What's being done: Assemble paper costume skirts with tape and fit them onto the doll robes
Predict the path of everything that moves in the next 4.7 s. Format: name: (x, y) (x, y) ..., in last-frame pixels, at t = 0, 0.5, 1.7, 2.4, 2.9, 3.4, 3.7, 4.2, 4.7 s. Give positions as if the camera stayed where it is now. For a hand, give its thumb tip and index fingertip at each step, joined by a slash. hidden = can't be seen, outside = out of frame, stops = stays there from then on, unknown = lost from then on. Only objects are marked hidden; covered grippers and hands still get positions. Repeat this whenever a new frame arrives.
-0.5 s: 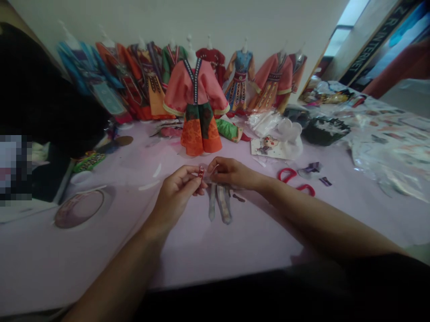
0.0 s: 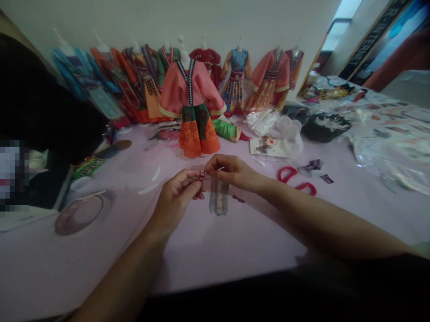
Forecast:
small red patterned paper strip: (202, 179) (203, 176) (201, 178) (202, 184) (199, 191) (200, 186) (203, 181) (200, 184) (203, 186)
left hand: (204, 181)/(205, 177) (204, 182)/(205, 168) (199, 176)/(197, 171) (203, 183)/(202, 187) (203, 184)/(201, 186) (200, 180)/(198, 183) (200, 178)/(198, 177) (204, 185)/(200, 189) (209, 188)/(206, 185)
right hand: (209, 175)/(209, 174) (205, 175)/(209, 178) (208, 175)/(208, 176) (207, 182)/(211, 183) (210, 176)/(208, 170) (207, 181)/(206, 170) (207, 181)/(206, 170) (214, 173)/(209, 168) (215, 179)/(218, 176)

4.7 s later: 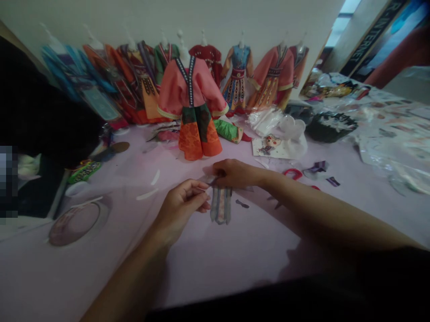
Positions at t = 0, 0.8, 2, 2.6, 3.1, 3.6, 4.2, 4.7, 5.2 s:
small red patterned paper strip: (205, 192) (200, 204) hidden hidden hidden hidden hidden hidden hidden
purple paper skirt belt with hanging strips: (221, 198) (212, 202) (211, 202) (211, 203) (210, 204) (207, 204) (209, 204) stops
left hand: (212, 195)/(208, 190) (208, 190)/(203, 196) (209, 192)/(202, 199) (210, 190)/(203, 199) (208, 190)/(201, 199) (203, 185)/(200, 198) (207, 186)/(203, 197) (209, 187)/(201, 198) (207, 184)/(203, 198)
right hand: (217, 183)/(220, 180) (215, 189)/(213, 182) (212, 191)/(212, 186) (212, 192)/(210, 186) (209, 194)/(208, 189) (209, 189)/(208, 186) (206, 186)/(208, 182) (208, 184)/(206, 182) (209, 183)/(206, 181)

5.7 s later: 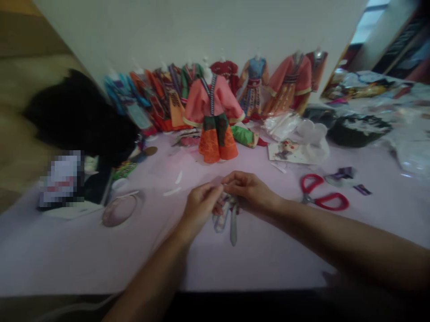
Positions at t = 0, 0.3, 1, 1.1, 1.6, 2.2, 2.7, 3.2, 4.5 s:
purple paper skirt belt with hanging strips: (226, 205) (227, 212) (228, 204) (228, 204) (230, 204) (227, 207) (228, 215) (228, 214) (229, 208)
left hand: (227, 186)/(224, 196) (227, 195)/(225, 200) (226, 188)/(224, 197) (228, 190)/(223, 197) (229, 194)/(224, 200) (229, 196)/(225, 199) (228, 202)/(226, 203) (227, 202)/(225, 204) (226, 198)/(224, 201)

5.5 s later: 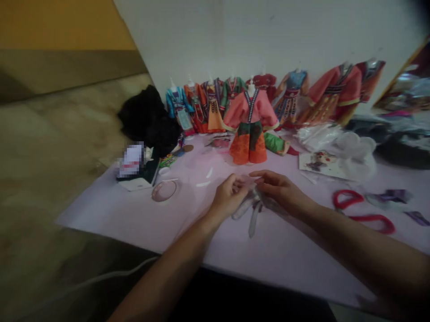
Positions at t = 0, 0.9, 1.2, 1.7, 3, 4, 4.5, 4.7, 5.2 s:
small red patterned paper strip: hidden hidden hidden hidden (264, 193) (269, 178) (272, 174) (274, 177) (266, 192)
purple paper skirt belt with hanging strips: (251, 199) (259, 177) (258, 176) (261, 179) (251, 183) (253, 174) (254, 171) (255, 172) (252, 186)
left hand: (245, 188)/(245, 185) (261, 197)/(258, 194) (262, 198)/(255, 190) (263, 195)/(255, 191) (238, 178)/(234, 177) (230, 167)/(231, 173) (227, 164)/(226, 168) (227, 166)/(226, 169) (235, 179)/(227, 183)
right hand: (255, 187)/(250, 176) (266, 171)/(263, 161) (267, 169)/(267, 159) (266, 172)/(265, 159) (261, 181)/(260, 182) (279, 170)/(282, 171) (285, 161)/(288, 166) (288, 163)/(291, 166) (275, 179)/(277, 181)

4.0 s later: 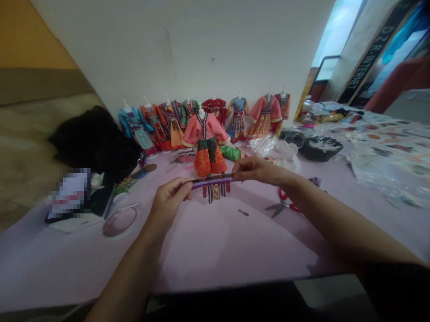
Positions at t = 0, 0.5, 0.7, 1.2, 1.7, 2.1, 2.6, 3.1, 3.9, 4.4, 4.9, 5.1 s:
small red patterned paper strip: (228, 187) (227, 183) (229, 186) (229, 200) (224, 195) (222, 193) (222, 190) (233, 211) (225, 200) stops
purple paper skirt belt with hanging strips: (215, 186) (216, 189) (217, 193) (220, 205) (215, 199) (214, 198) (214, 195) (219, 213) (216, 203) (216, 208) stops
left hand: (192, 184)/(194, 189) (187, 181)/(188, 185) (186, 183)/(186, 186) (198, 194)/(192, 199) (196, 191)/(193, 193) (195, 191)/(192, 194) (194, 191)/(190, 193) (190, 205)/(187, 206) (194, 198)/(191, 202) (185, 192)/(186, 191) (160, 183)/(164, 180) (138, 193)/(139, 195)
right hand: (233, 179)/(237, 180) (235, 172)/(239, 175) (236, 172)/(240, 175) (234, 187)/(237, 189) (230, 183)/(232, 183) (231, 183)/(233, 181) (233, 178)/(235, 179) (249, 196)/(244, 194) (234, 190)/(236, 190) (238, 183)/(232, 183) (234, 183)/(230, 186) (234, 184)/(232, 188)

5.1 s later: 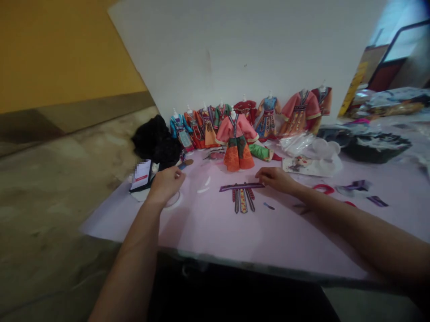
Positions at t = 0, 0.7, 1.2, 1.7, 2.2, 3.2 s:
roll of white double-sided tape: (170, 198) (178, 194) (201, 184) (224, 189) (228, 191) (207, 177)
left hand: (183, 176)/(183, 178) (180, 200)/(176, 202) (203, 194)/(198, 197) (227, 201)/(226, 204) (230, 204)/(233, 202) (210, 186)/(211, 178)
right hand: (260, 177)/(258, 181) (259, 180)/(256, 184) (252, 180)/(249, 183) (239, 196)/(238, 192) (242, 197)/(245, 196) (282, 172)/(282, 172)

